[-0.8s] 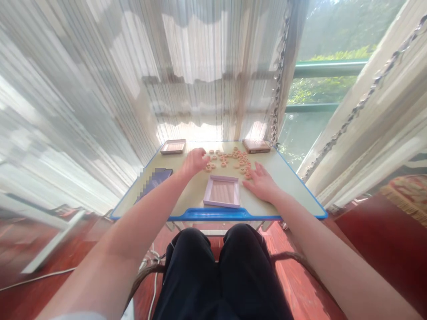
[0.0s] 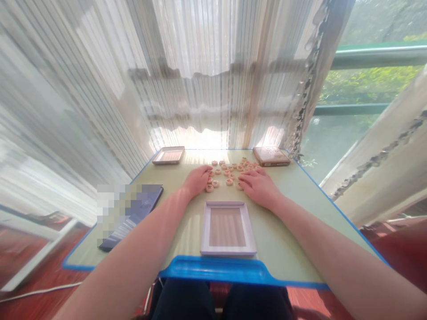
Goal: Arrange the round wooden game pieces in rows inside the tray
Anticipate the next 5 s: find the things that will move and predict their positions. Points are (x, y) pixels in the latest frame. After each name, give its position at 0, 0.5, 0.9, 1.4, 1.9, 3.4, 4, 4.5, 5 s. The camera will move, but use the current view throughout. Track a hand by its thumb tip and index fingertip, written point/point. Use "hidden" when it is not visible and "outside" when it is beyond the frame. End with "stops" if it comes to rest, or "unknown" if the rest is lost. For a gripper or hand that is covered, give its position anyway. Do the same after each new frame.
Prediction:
shallow white square tray: (228, 228) (228, 228) (228, 228) (228, 228) (228, 228) (242, 216) (259, 225) stops
left hand: (207, 173)/(213, 171) (206, 175)/(213, 173) (207, 175)/(214, 173) (207, 174)/(214, 173) (199, 177)/(207, 170) (218, 196)/(218, 199) (218, 177)/(213, 168) (219, 176)/(214, 172) (219, 178)/(219, 177)
right hand: (242, 182)/(238, 181) (246, 181)/(240, 182) (244, 182)/(244, 182) (257, 178)/(249, 175) (239, 192)/(236, 191) (246, 190)/(238, 191) (255, 178)/(253, 169) (248, 179)/(243, 175) (247, 179)/(242, 179)

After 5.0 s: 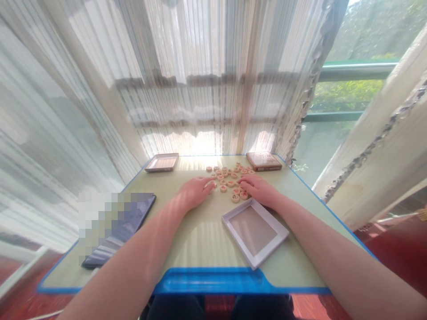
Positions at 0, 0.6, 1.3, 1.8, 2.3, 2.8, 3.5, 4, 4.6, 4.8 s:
shallow white square tray: (254, 230) (254, 230) (254, 230) (249, 230) (223, 230) (221, 217) (217, 225) (219, 212) (216, 214) (218, 209)
left hand: (214, 182)/(214, 181) (211, 182)/(209, 186) (203, 178)/(210, 177) (199, 185)/(207, 184) (218, 200)/(221, 200) (207, 200)/(209, 203) (218, 201)/(217, 199) (214, 191)/(214, 195) stops
right hand: (241, 182)/(237, 182) (242, 182)/(238, 182) (245, 196)/(240, 193) (241, 206)/(237, 206) (232, 199)/(232, 204) (236, 175)/(235, 171) (230, 178)/(230, 178) (232, 179)/(231, 178) (238, 180)/(232, 177) (234, 178)/(232, 175)

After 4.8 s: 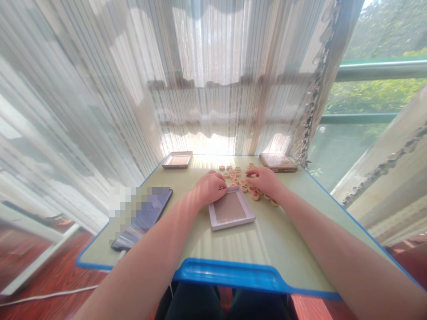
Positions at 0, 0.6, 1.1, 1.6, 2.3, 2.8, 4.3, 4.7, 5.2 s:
round wooden game piece: (249, 174) (234, 192) (236, 192) (237, 194) (240, 196) (236, 195) stops
round wooden game piece: hidden hidden hidden hidden hidden hidden hidden (246, 174) (232, 202)
left hand: (226, 188)/(226, 192) (225, 188)/(227, 192) (226, 189)/(227, 193) (227, 191)/(229, 195) (228, 192)/(229, 196) (232, 192)/(230, 192) (224, 181)/(220, 185) (218, 193)/(217, 193) (215, 189)/(214, 191)
right hand: (247, 179)/(245, 175) (237, 196)/(236, 198) (237, 194)/(238, 196) (238, 196)/(237, 196) (240, 194)/(239, 196) (245, 180)/(243, 181) (248, 177)/(243, 173) (244, 179)/(241, 171) (229, 207)/(234, 205)

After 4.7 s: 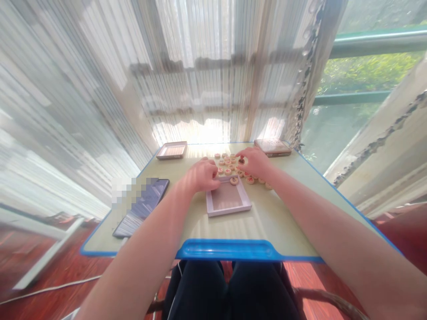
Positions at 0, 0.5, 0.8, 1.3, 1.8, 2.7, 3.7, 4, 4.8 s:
round wooden game piece: (240, 160) (227, 187) (226, 192) (228, 192) (234, 188) (234, 184) stops
left hand: (214, 180)/(213, 180) (211, 177)/(210, 179) (210, 177)/(208, 180) (210, 176)/(208, 181) (210, 177)/(210, 181) (210, 176)/(210, 181) (214, 174)/(215, 175) (213, 175)/(215, 176) (212, 161)/(208, 170)
right hand: (239, 165)/(235, 157) (225, 192)/(230, 190) (227, 195)/(227, 191) (228, 193)/(230, 194) (239, 189)/(235, 187) (237, 184)/(238, 186) (235, 180)/(233, 179) (239, 169)/(238, 171) (240, 164)/(238, 162)

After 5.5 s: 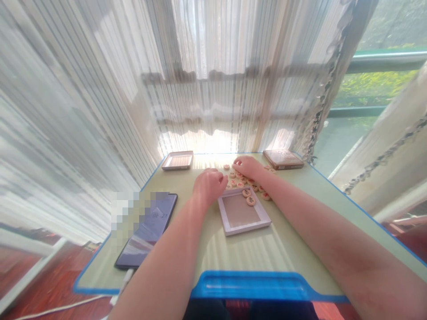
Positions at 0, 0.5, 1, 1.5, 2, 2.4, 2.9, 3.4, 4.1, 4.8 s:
round wooden game piece: hidden hidden (247, 182) (249, 185) (246, 188) (247, 185) (250, 180) (246, 190) (247, 196) (247, 196)
left hand: (224, 175)/(220, 186) (227, 173)/(224, 180) (245, 181)/(241, 183) (238, 177)/(234, 184) (248, 188)/(243, 187) (249, 186)/(243, 185) (245, 179)/(239, 181) (232, 190)/(234, 190) (232, 192)/(239, 193) (232, 192)/(239, 193)
right hand: (232, 166)/(233, 166) (232, 158)/(234, 154) (251, 188)/(247, 181) (253, 191)/(245, 184) (251, 193)/(246, 186) (250, 191)/(248, 184) (253, 187)/(251, 183) (248, 193)/(246, 190) (250, 196)/(248, 193) (249, 197)/(248, 192)

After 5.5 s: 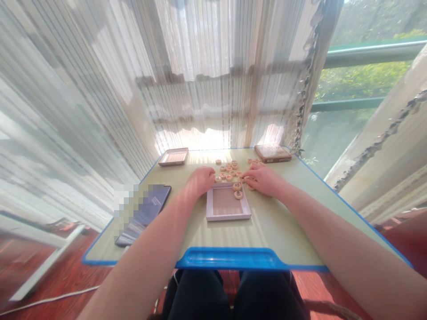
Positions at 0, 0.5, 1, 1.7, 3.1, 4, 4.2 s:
round wooden game piece: hidden hidden (244, 182) (244, 181) (239, 190) (238, 193) (238, 194)
left hand: (211, 175)/(215, 173) (202, 180)/(205, 174) (205, 177)/(211, 170) (209, 176)/(207, 170) (229, 188)/(231, 181) (232, 193)/(230, 188) (230, 193)/(230, 189)
right hand: (246, 178)/(242, 177) (247, 179)/(242, 179) (246, 177)/(242, 179) (244, 180)/(243, 181) (241, 195)/(237, 192) (241, 194)/(241, 192) (240, 194)/(241, 193)

